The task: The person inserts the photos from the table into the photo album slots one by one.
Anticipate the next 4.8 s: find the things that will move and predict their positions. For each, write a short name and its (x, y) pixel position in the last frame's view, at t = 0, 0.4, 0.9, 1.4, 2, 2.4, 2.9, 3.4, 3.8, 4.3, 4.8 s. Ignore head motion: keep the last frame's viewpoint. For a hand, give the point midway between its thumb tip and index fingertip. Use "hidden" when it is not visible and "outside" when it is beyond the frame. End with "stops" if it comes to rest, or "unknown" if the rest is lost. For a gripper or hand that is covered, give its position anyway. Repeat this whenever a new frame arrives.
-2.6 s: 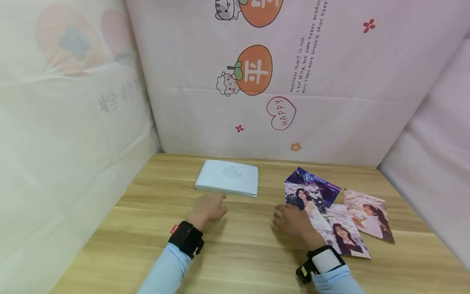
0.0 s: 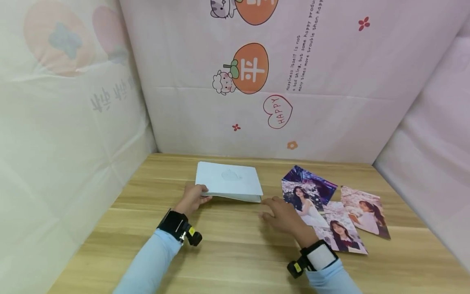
light blue photo album: (228, 180) (237, 198) (250, 219) (250, 223) (254, 229) stops
left hand: (212, 189) (218, 207) (230, 226) (223, 239) (221, 244) (222, 246) (234, 235) (241, 251) (238, 248) (242, 246) (252, 248)
right hand: (265, 208) (286, 211) (296, 224) (304, 234) (306, 241) (306, 242) (303, 248) (301, 255) stops

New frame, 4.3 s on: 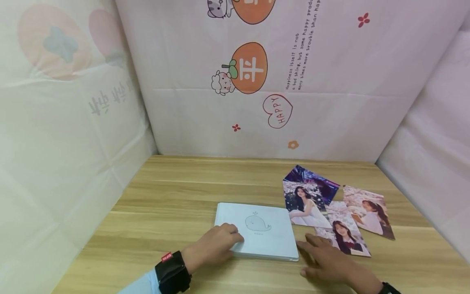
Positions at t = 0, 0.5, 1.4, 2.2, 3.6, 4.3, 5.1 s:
light blue photo album: (256, 231) (255, 231) (254, 223) (247, 230) (223, 226) (220, 227) (218, 228)
left hand: (243, 248) (253, 251) (265, 227) (231, 203) (160, 203) (151, 227) (176, 237)

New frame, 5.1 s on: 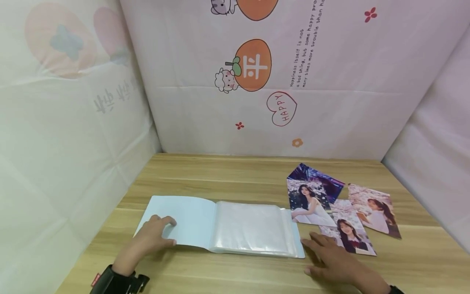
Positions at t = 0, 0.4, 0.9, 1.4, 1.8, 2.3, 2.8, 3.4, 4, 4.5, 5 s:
photo of woman in white dress: (309, 202) (309, 202) (309, 202) (309, 202) (309, 202) (310, 201) (310, 202) (311, 200) (313, 197) (310, 189) (286, 197)
left hand: (181, 234) (185, 240) (187, 241) (186, 241) (186, 242) (189, 242) (189, 241) (189, 241) (189, 240) (193, 236) (202, 231)

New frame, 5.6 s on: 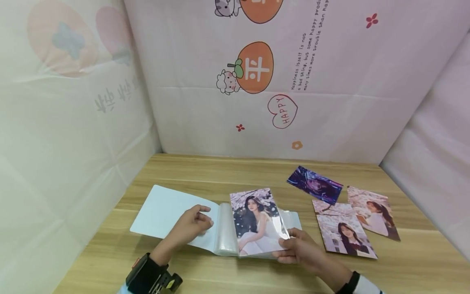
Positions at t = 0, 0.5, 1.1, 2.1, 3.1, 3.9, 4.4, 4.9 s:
photo of woman in white dress: (258, 222) (245, 238) (241, 239) (239, 240) (209, 216) (191, 211) (187, 210) (190, 212)
left hand: (216, 216) (218, 210) (216, 211) (214, 211) (180, 209) (163, 212) (158, 215) (163, 218)
right hand: (284, 239) (271, 254) (271, 252) (297, 246) stops

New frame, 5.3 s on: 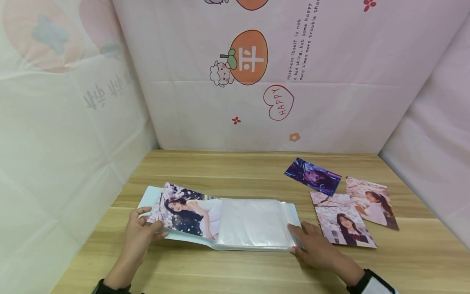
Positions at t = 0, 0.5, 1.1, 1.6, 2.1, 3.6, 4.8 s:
photo of woman in white dress: (188, 212) (191, 212) (195, 213) (204, 215) (208, 217) (223, 219) (240, 221)
left hand: (161, 216) (161, 214) (165, 214) (174, 215) (178, 215) (192, 221) (210, 226)

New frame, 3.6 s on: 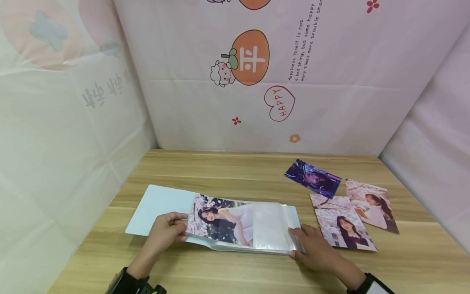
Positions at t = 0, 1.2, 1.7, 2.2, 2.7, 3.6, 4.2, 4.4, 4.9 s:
photo of woman in white dress: (222, 220) (240, 223) (245, 223) (249, 223) stops
left hand: (191, 222) (209, 227) (215, 229) (219, 230) (220, 231) (226, 230) (233, 241) stops

